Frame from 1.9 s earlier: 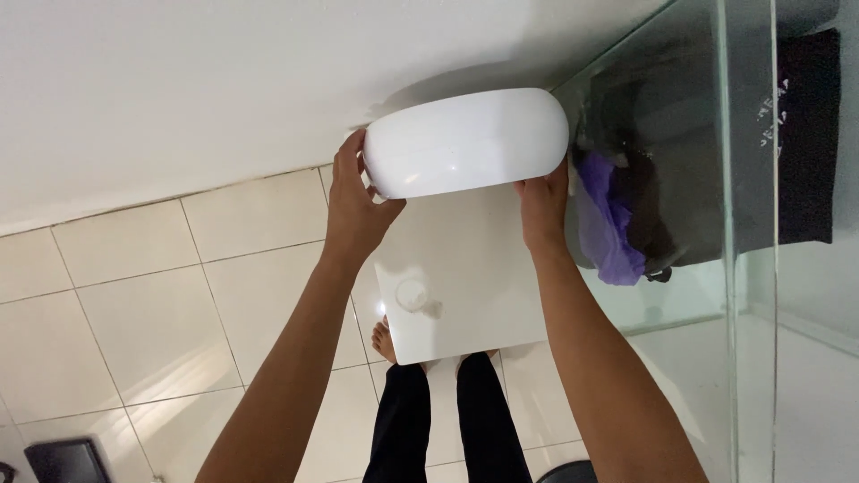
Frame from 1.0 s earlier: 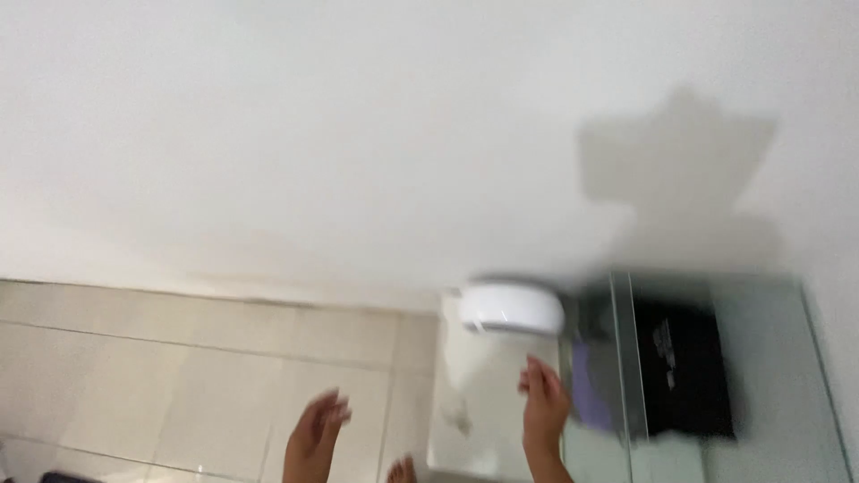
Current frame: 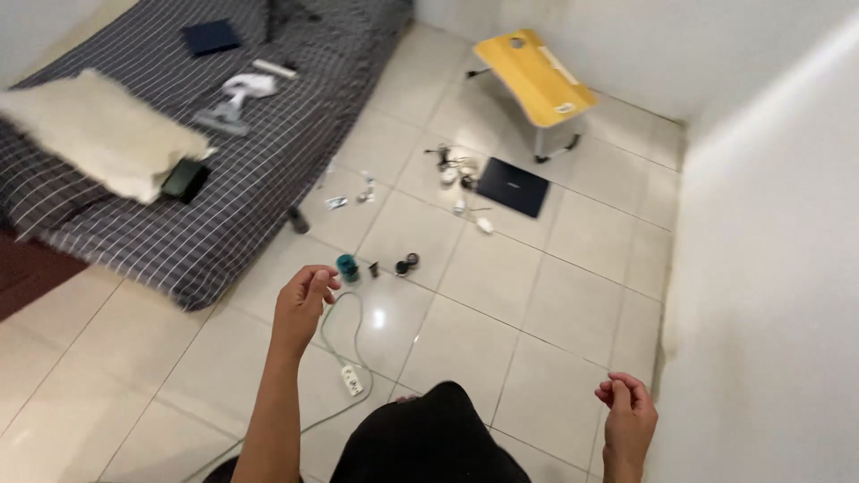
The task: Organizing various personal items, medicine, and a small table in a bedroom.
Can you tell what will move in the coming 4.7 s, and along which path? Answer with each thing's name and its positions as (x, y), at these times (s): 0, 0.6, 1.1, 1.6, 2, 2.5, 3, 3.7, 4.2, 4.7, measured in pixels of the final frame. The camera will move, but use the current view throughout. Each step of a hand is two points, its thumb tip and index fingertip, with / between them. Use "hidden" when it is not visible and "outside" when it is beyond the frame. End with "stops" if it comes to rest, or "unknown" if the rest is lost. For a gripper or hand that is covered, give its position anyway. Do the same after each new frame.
black balm jar with red sticker: (412, 259) (412, 259) (412, 259) (411, 257) (417, 243) (424, 246) (429, 247) (395, 246) (402, 242) (410, 239)
brown jar with plain black lid: (401, 268) (401, 268) (401, 268) (401, 268) (401, 268) (401, 268) (401, 268) (405, 267) (422, 253) (420, 257)
left hand: (323, 271)/(338, 277) (347, 253)/(344, 250) (408, 261)/(402, 260) (407, 273)/(394, 256) (411, 257)/(400, 254) (432, 254)/(426, 241) (437, 254)/(429, 241) (409, 249)/(396, 245) (409, 238)/(405, 239) (411, 238)/(415, 241)
right hand: (619, 385)/(609, 378) (491, 222)/(489, 224) (433, 247)/(434, 242) (411, 266)/(408, 249) (416, 246)/(420, 237) (435, 233)/(430, 228) (440, 237)/(438, 237) (402, 272)/(404, 259) (417, 258)/(422, 246) (417, 264)/(416, 245)

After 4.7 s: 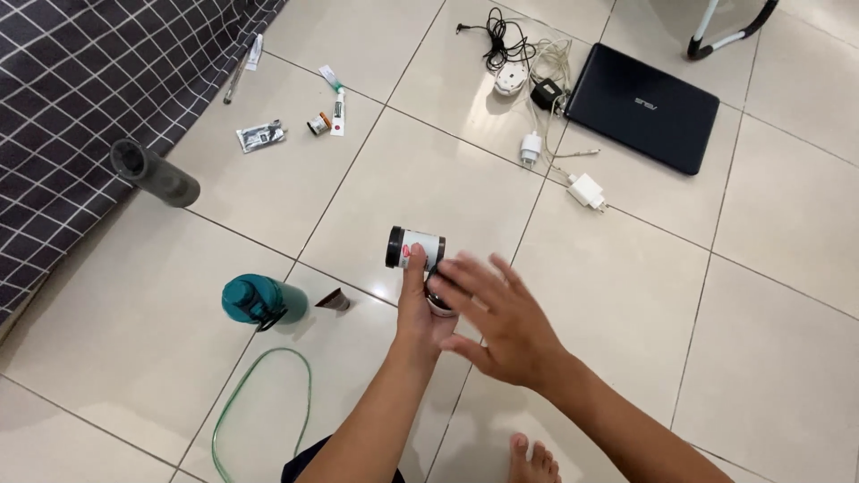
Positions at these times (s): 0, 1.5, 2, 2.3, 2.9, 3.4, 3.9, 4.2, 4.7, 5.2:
black balm jar with red sticker: (415, 250) (630, 325) outside hidden hidden hidden hidden hidden hidden hidden
brown jar with plain black lid: (442, 298) (720, 366) outside hidden hidden hidden hidden hidden hidden hidden
left hand: (417, 249)/(427, 252) (610, 316)/(586, 293) outside outside unknown
right hand: (436, 348)/(433, 280) (634, 366)/(690, 322) outside outside unknown

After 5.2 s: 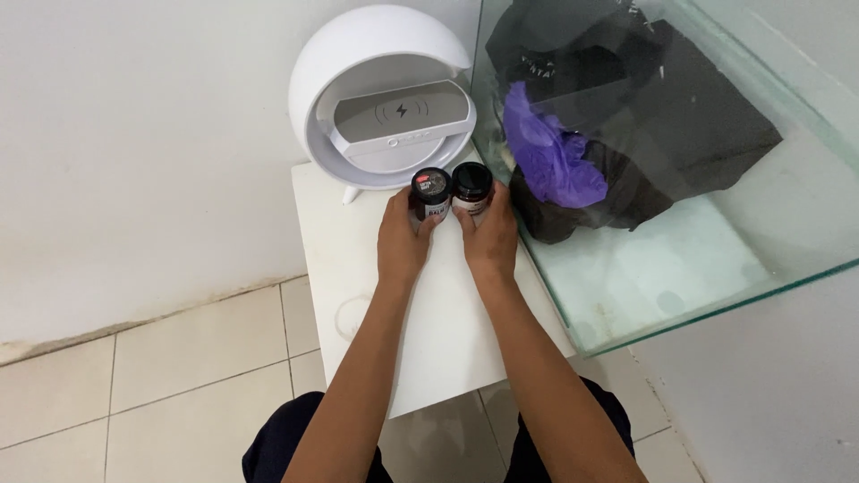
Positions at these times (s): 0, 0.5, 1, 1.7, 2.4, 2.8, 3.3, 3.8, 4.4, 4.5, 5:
black balm jar with red sticker: (431, 193) (428, 191) (429, 191) (416, 161) (416, 161) hidden hidden hidden hidden hidden hidden
brown jar with plain black lid: (471, 188) (468, 187) (472, 187) (465, 145) (465, 145) hidden hidden hidden hidden hidden hidden
left hand: (438, 214)/(413, 186) (435, 212)/(411, 184) (430, 214)/(409, 186) (385, 274)/(363, 239) unknown
right hand: (459, 205)/(494, 178) (456, 207)/(488, 182) (453, 202)/(487, 180) (458, 234)/(493, 205) unknown

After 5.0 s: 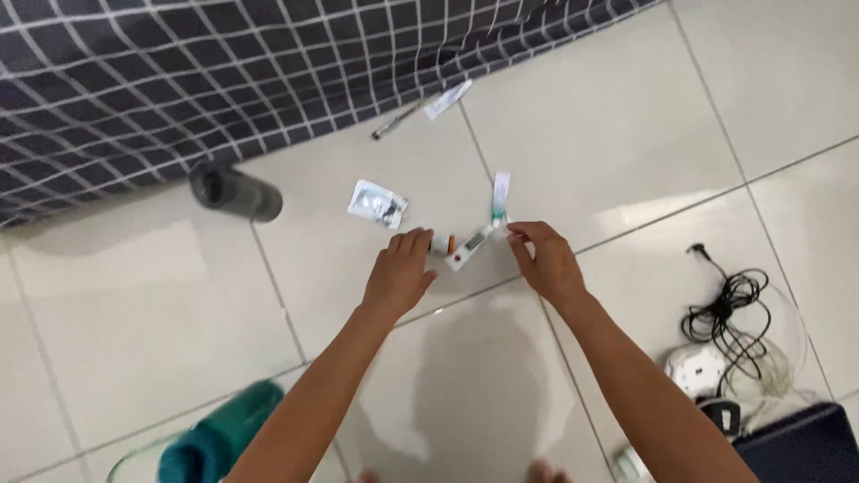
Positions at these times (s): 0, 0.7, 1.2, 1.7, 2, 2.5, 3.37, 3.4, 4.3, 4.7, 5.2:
small bottle with orange cap: (442, 244) (462, 256) (474, 276) (402, 237) (420, 270) (441, 258) (394, 275) (391, 274) (396, 279) (398, 296) (357, 289)
white tube with red dot: (468, 248) (468, 248) (468, 248) (468, 248) (468, 248) (467, 251) (398, 245) (396, 245) (405, 254) (391, 249) (343, 254)
small white tube with green band: (499, 199) (499, 199) (499, 199) (499, 199) (499, 199) (499, 199) (499, 199) (499, 199) (478, 202) (382, 259) (339, 266)
left hand: (431, 270)/(429, 235) (480, 279)/(471, 251) (490, 306)/(483, 272) (420, 243)/(411, 227) (433, 289)/(422, 271) (459, 269)/(447, 256) (404, 246)/(413, 249) (400, 243)/(412, 247) (387, 236)/(422, 255) (408, 262)/(413, 272) (356, 255)/(363, 265)
right hand: (516, 239)/(512, 229) (483, 262)/(481, 219) (478, 257)/(454, 266) (569, 221)/(548, 214) (506, 225)/(496, 244) (494, 244)/(481, 230) (449, 268)/(440, 255) (461, 256)/(449, 251) (469, 226)/(479, 223) (398, 296)/(410, 287) (397, 214)/(403, 196)

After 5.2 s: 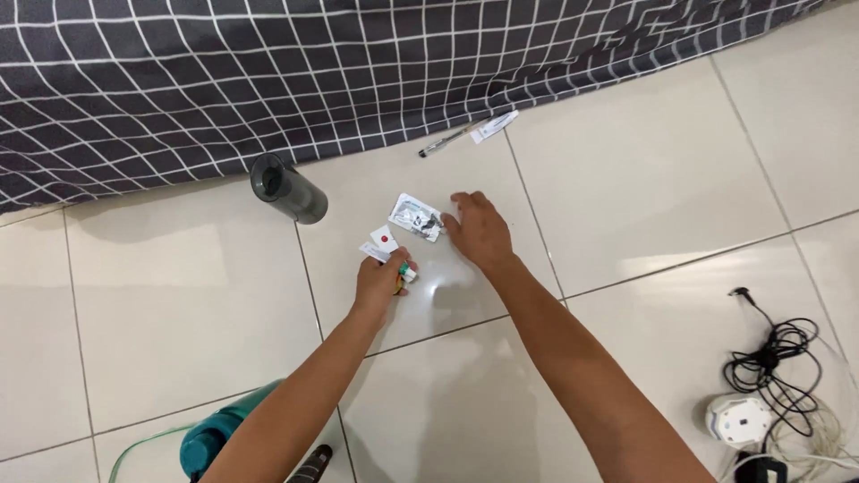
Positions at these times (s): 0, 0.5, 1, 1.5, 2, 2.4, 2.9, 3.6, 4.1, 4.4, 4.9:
white tube with red dot: (391, 248) (398, 246) (425, 299) hidden hidden hidden hidden hidden hidden hidden hidden
small white tube with green band: (385, 259) (398, 260) (410, 341) hidden hidden hidden hidden hidden hidden hidden hidden
silver and blue foil sachet: (417, 217) (428, 225) (499, 348) hidden hidden hidden hidden hidden hidden hidden hidden
left hand: (406, 247)/(409, 260) (418, 254)/(420, 263) (457, 335)/(461, 339) unknown
right hand: (447, 215)/(454, 200) (432, 240)/(448, 230) (520, 362)/(514, 384) unknown

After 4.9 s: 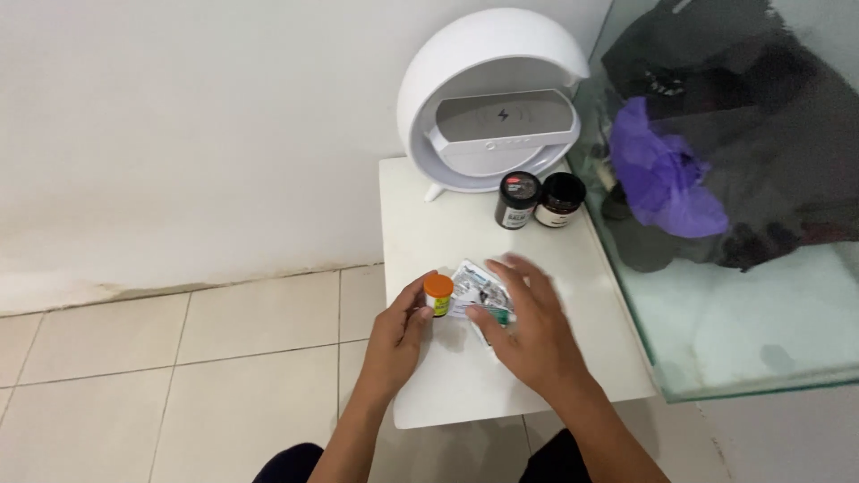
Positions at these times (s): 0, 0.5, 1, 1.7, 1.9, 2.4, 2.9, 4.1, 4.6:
small bottle with orange cap: (438, 294) (539, 207) (559, 173) stops
white tube with red dot: (486, 319) (480, 341) stops
small white tube with green band: (481, 313) (477, 311) (477, 311) (477, 314) (472, 323) (468, 322) (447, 310) (447, 310) (463, 309)
silver and blue foil sachet: (479, 288) (482, 290) (482, 290) (482, 290) (482, 290) (506, 289) (572, 284) (585, 266) (576, 266)
left hand: (429, 308)/(435, 272) (441, 321)/(439, 274) (436, 310)/(439, 277) (448, 319)/(467, 295) (462, 327)/(472, 307) (460, 329)/(473, 313) (533, 291)/(530, 251) (574, 289)/(563, 260) (445, 322)/(453, 294)
right hand: (470, 309)/(489, 260) (530, 215)/(543, 182) (553, 184)/(563, 159) (474, 327)/(486, 313) (470, 335)/(478, 319) (515, 311)/(533, 298) (591, 303)/(589, 296) (593, 306)/(600, 286) (521, 320)/(518, 288)

